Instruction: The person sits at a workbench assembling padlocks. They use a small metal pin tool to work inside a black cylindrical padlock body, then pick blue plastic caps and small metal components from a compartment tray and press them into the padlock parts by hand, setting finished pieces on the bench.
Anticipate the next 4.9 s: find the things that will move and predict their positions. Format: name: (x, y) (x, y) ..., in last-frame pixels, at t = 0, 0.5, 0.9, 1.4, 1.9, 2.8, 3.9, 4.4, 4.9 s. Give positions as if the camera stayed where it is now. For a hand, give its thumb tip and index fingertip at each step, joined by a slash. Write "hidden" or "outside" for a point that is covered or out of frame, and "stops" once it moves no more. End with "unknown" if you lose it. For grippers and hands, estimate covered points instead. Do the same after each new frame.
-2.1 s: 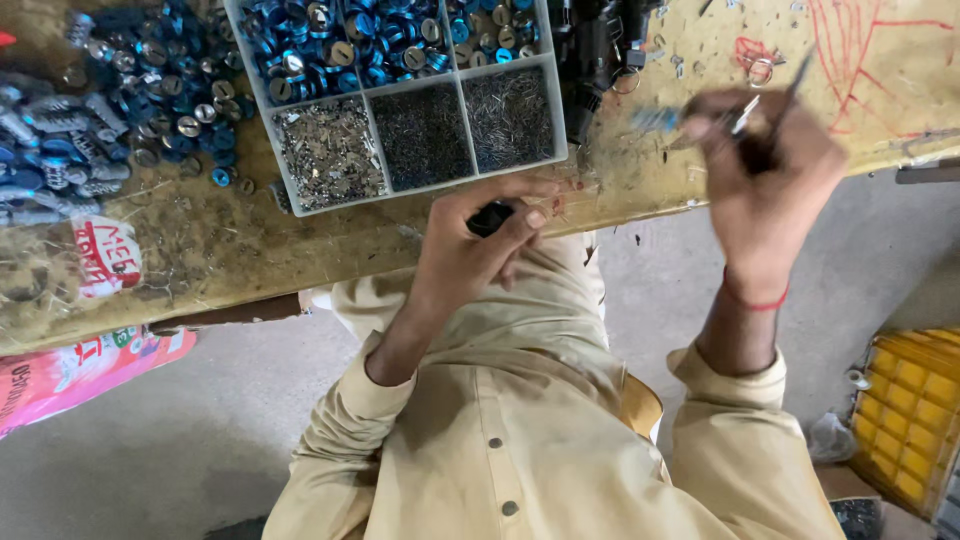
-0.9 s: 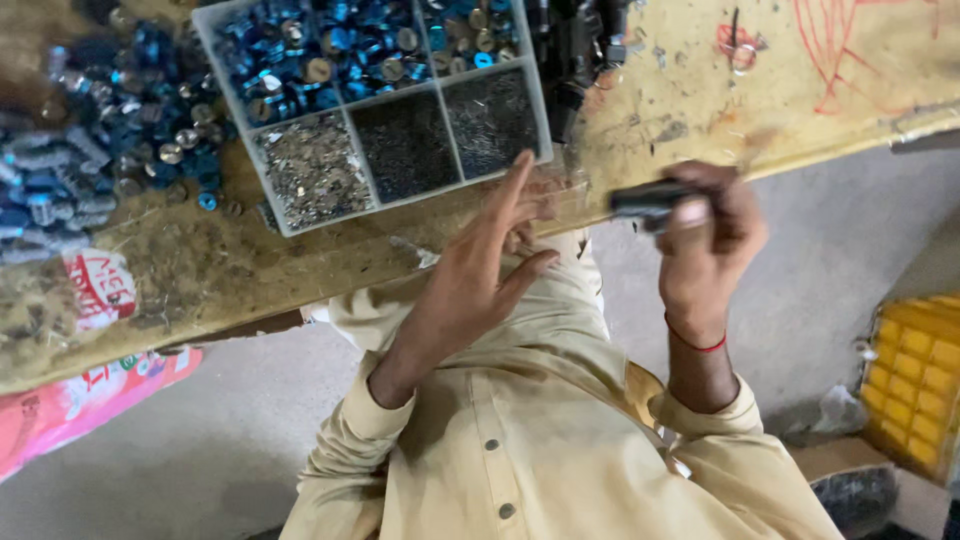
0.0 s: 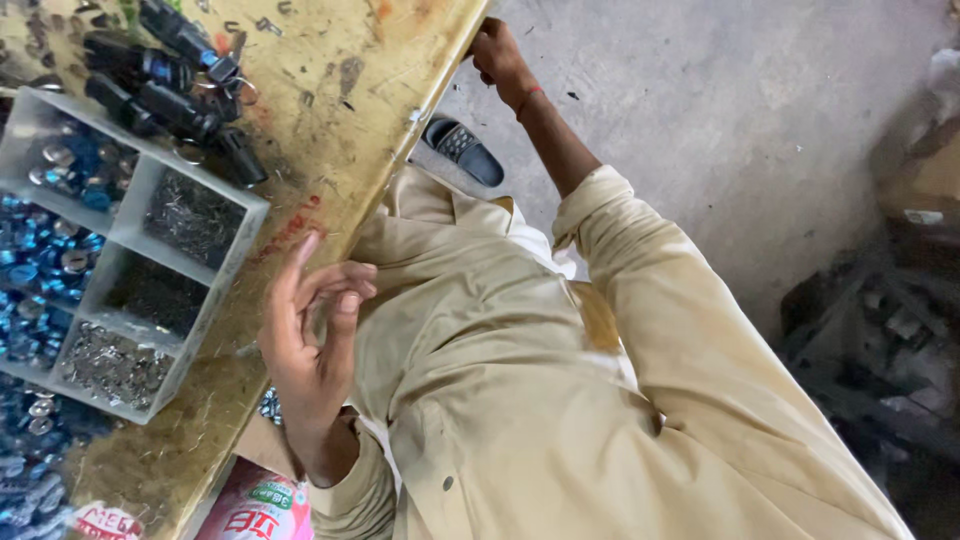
thin metal pin tool: hidden hidden hidden outside (279, 7) (213, 167) hidden outside outside
black cylindrical lock body: hidden hidden hidden (187, 21) (244, 23) (222, 164) (287, 168) outside hidden
left hand: (351, 290)/(311, 237) (316, 243)/(290, 194) (341, 275)/(329, 233) (241, 152)/(101, 97) (299, 86)/outside (272, 140)/(192, 129) (328, 158)/(269, 137) outside outside
right hand: (455, 15)/(440, 29) (567, 86)/(554, 80) outside (218, 17)/(223, 17) (305, 57)/(262, 9) (340, 128)/(211, 151) (437, 53)/(328, 94) outside outside

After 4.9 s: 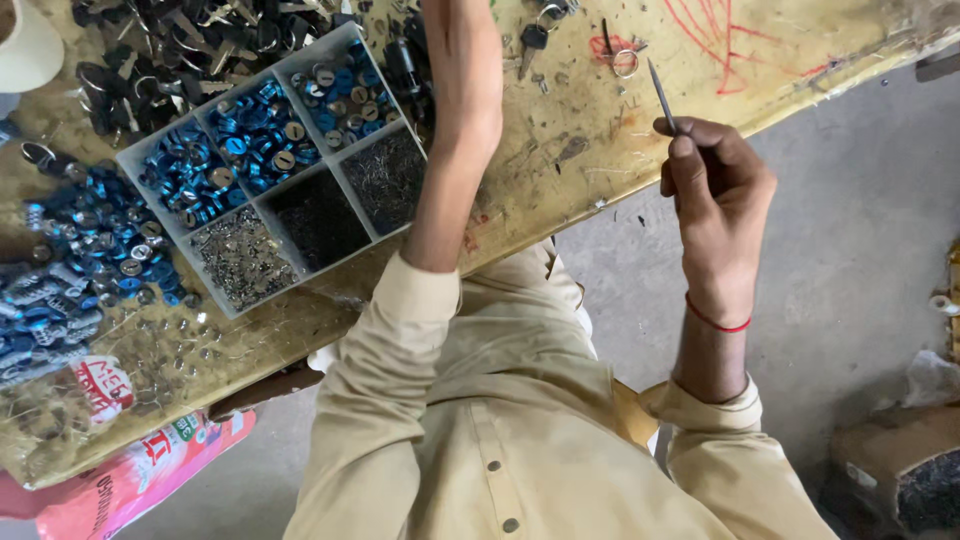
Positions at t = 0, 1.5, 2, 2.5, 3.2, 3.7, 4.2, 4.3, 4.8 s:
thin metal pin tool: (662, 98) hidden (546, 185) (520, 209) (476, 249) (574, 29) (532, 93) (491, 207) (385, 270)
black cylindrical lock body: hidden hidden hidden (435, 19) (434, 260) (526, 376) (475, 410) (448, 441) (451, 465)
left hand: outside (500, 314)/(516, 291) (441, 318)/(461, 292) (447, 312)/(439, 262) (487, 250)/(448, 243) (569, 382)/(535, 366) (517, 405)/(506, 389) (494, 429)/(485, 421) (490, 454)/(478, 442)
right hand: (679, 143)/(667, 133) (564, 159)/(561, 135) (574, 218)/(553, 210) (435, 1)/outside (572, 278)/(499, 253) (622, 61)/(599, 29) (570, 133)/(552, 128) (509, 226)/(493, 211) (434, 288)/(402, 270)

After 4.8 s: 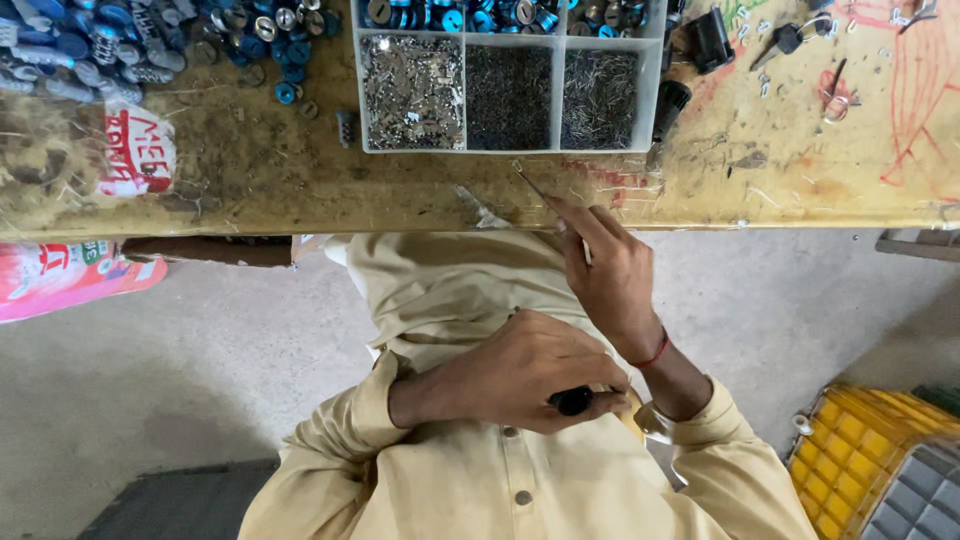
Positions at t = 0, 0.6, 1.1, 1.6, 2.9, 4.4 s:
thin metal pin tool: (533, 186) (767, 126) (819, 34) (870, 28) (665, 315) (711, 305)
black cylindrical lock body: (571, 401) (565, 394) (568, 377) (575, 366) (587, 286) (654, 274)
left hand: (623, 405)/(617, 389) (613, 401)/(607, 383) (616, 385)/(623, 366) (628, 381)/(636, 356) (642, 290)/(598, 285) (702, 281)/(671, 275)
right hand: (571, 227)/(555, 195) (798, 180)/(794, 159) (826, 62)/(834, 26) (843, 55)/(846, 27) (704, 333)/(669, 296) (754, 345)/(744, 307)

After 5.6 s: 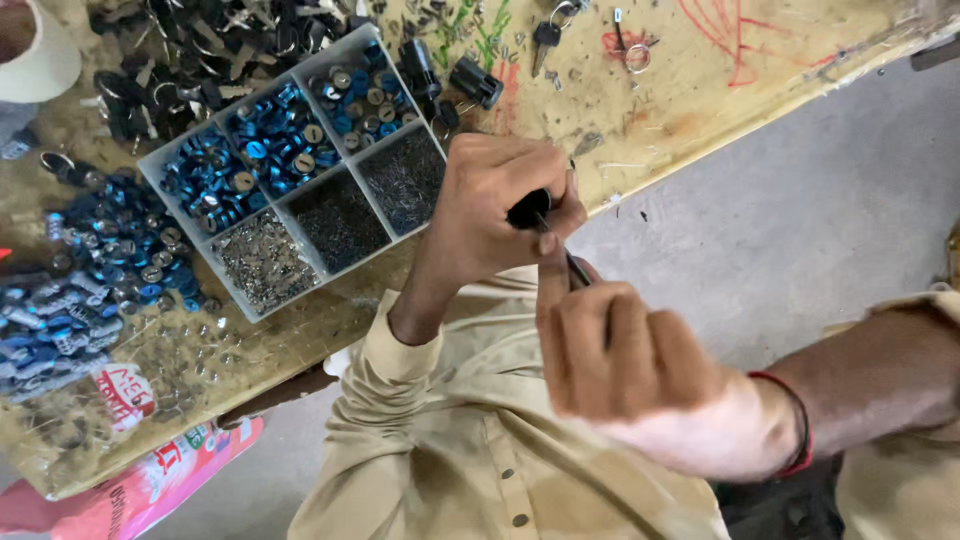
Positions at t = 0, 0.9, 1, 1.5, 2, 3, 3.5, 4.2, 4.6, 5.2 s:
thin metal pin tool: (567, 258) (607, 231) (611, 228) (630, 215) (631, 194) (635, 235) (658, 207) (630, 176) (610, 46) (631, 237)
black cylindrical lock body: (528, 210) (549, 238) (545, 230) (554, 172) (559, 182) (571, 209) (556, 183) (461, 67) (484, 202) (606, 276)
left hand: (573, 209)/(535, 206) (593, 243)/(576, 225) (583, 225)/(560, 213) (604, 167)/(565, 155) (628, 167)/(570, 160) (613, 194)/(588, 185) (553, 186)/(561, 176) (470, 101)/(441, 46) (506, 221)/(486, 159) (613, 309)/(588, 205)
right hand: (598, 245)/(540, 196) (712, 232)/(617, 211) (671, 204)/(588, 183) (650, 224)/(603, 192) (698, 217)/(637, 166) (686, 277)/(618, 229) (756, 277)/(720, 224) (663, 195)/(655, 174) (636, 72)/(629, 54) (630, 278)/(637, 252)

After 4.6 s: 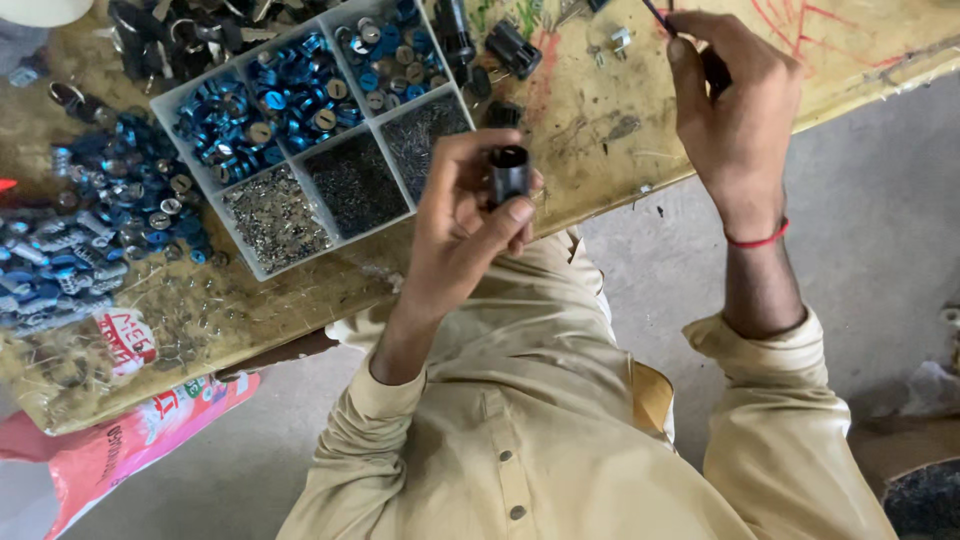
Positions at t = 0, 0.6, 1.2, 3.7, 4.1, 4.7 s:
thin metal pin tool: (660, 21) (653, 230) hidden hidden hidden (449, 173)
black cylindrical lock body: (509, 175) (622, 267) hidden hidden hidden hidden
black cylindrical lock body: (513, 48) (513, 48) (513, 48) (431, 262) (438, 257) (383, 200)
left hand: (529, 197)/(516, 129) (625, 301)/(613, 191) (527, 272)/(542, 238) (359, 303)/(401, 257) (366, 291)/(403, 259) (253, 264)/(311, 217)
right hand: (684, 52)/(680, 31) (646, 271)/(657, 245) (655, 146)/(655, 150) unknown

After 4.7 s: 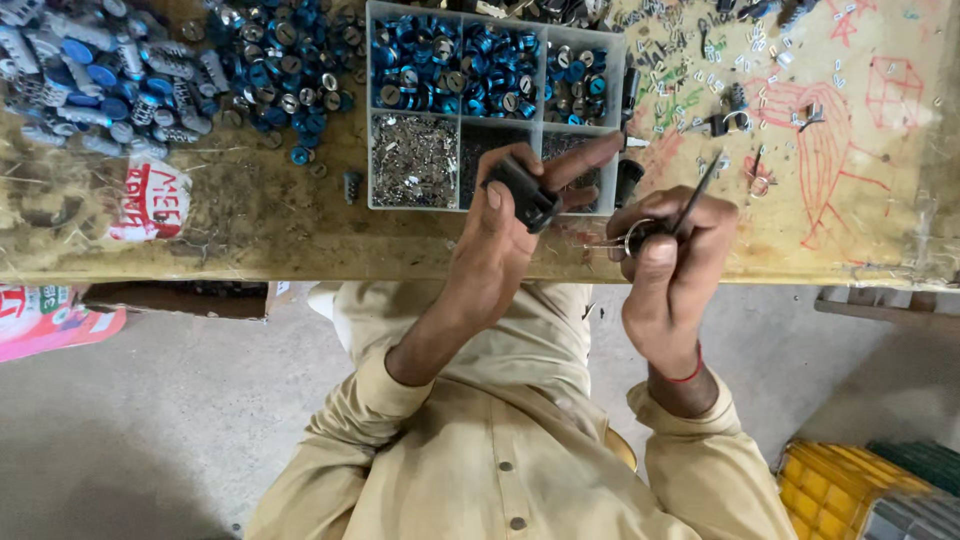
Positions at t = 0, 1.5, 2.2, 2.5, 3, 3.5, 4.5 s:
thin metal pin tool: (698, 192) (654, 302) (637, 255) (668, 293) (672, 350) (617, 347) (697, 330)
black cylindrical lock body: (521, 192) (507, 217) (535, 239) (600, 266) (575, 302) (558, 296) (644, 266)
black-headed keys on a ring: (638, 239) (563, 283) hidden hidden hidden hidden hidden
left hand: (487, 185)/(537, 173) (483, 218)/(543, 210) (558, 263)/(569, 227) (599, 286)/(631, 249) (641, 301)/(611, 293) (604, 293)/(585, 292) (702, 270)/(686, 265)
right hand: (667, 232)/(663, 216) (562, 297)/(592, 271) (570, 293)/(633, 243) (705, 321)/(720, 280) (710, 386)/(667, 337) (662, 375)/(629, 340) (728, 375)/(713, 312)

